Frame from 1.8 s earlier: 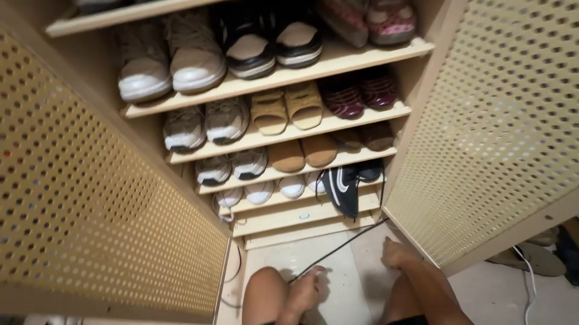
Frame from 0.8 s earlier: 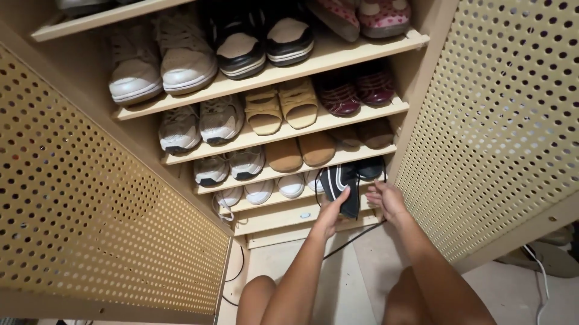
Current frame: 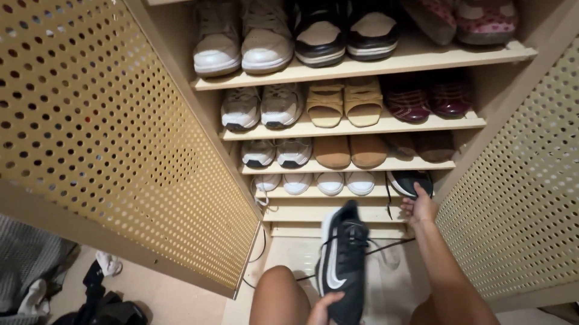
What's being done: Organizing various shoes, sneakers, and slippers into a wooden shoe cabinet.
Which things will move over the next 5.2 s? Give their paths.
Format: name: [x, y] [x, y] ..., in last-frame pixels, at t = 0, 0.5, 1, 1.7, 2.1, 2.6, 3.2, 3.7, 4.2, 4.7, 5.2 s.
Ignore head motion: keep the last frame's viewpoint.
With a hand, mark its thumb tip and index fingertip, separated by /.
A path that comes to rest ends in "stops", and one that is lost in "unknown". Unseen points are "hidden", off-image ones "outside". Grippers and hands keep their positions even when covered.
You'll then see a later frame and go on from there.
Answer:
black Nike sneaker: [344, 262] [307, 255] [298, 241] [287, 241] [278, 232] [283, 222] [285, 226] [281, 223] [276, 226] [283, 216] [284, 210]
black Nike sneaker: [412, 183] [415, 250] [368, 271] [346, 256] [323, 237] [322, 235] [323, 239] [327, 236] [315, 224] [312, 211] [312, 211]
left hand: [339, 292]/[352, 289] [307, 278]/[317, 274] [290, 255]/[304, 252] [282, 259]/[286, 257] [270, 243]/[274, 243] [298, 248]/[278, 215] [293, 235]/[280, 204] [310, 231]/[303, 211] [308, 239]/[302, 217] [279, 221]/[288, 205] [284, 219]/[282, 207]
right hand: [413, 183]/[408, 192] [431, 296]/[415, 303] [384, 310]/[369, 323] [351, 293]/[353, 292] [322, 263]/[322, 268] [318, 262]/[316, 264] [323, 268]/[320, 272] [318, 267]/[314, 270] [312, 235]/[309, 244] [327, 246]/[327, 250] [328, 227]/[324, 230]

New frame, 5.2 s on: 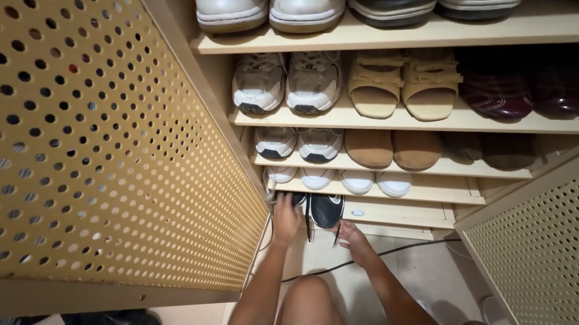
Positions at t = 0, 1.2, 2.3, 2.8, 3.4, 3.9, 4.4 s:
left hand: [295, 210]/[294, 197] [282, 199]/[284, 197] unknown
right hand: [343, 221]/[337, 222] [331, 276]/[328, 259] [408, 315]/[414, 301] outside/[425, 314] [406, 299]/[408, 289] [388, 262]/[385, 257] [336, 185]/[342, 180]

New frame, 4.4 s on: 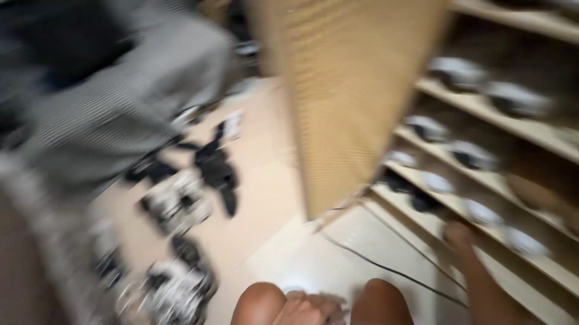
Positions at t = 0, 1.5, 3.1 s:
pair of small beige sandals: hidden [137, 291] [172, 273]
right hand: [450, 219]/[459, 220] outside/[208, 309] [301, 305]/[298, 300]

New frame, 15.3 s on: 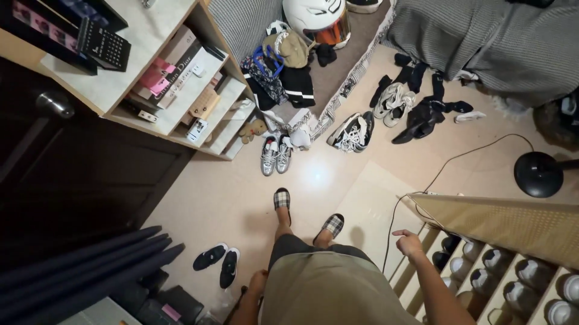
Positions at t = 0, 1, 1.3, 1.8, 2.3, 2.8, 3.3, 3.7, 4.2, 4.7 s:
pair of silver sneakers: [276, 154] [276, 154] [276, 154] [276, 154] [276, 154] [276, 154] [273, 132] [281, 130] [319, 156] [510, 209]
left hand: [268, 270]/[270, 269] [186, 166]/[191, 169] [209, 172]/[216, 170] [224, 218]/[224, 220] [226, 168]/[226, 169] [265, 165]/[265, 162] [266, 154]/[255, 146] [273, 162]/[269, 153] [280, 208]/[287, 195] [331, 209]/[344, 195]
right hand: [400, 243]/[392, 234] [276, 288]/[275, 285] [248, 306]/[249, 296] [252, 308]/[249, 298] [287, 247]/[286, 236] [264, 240]/[262, 236] [271, 245]/[267, 244] [278, 232]/[276, 229] [294, 211]/[308, 202] [348, 236]/[356, 228]

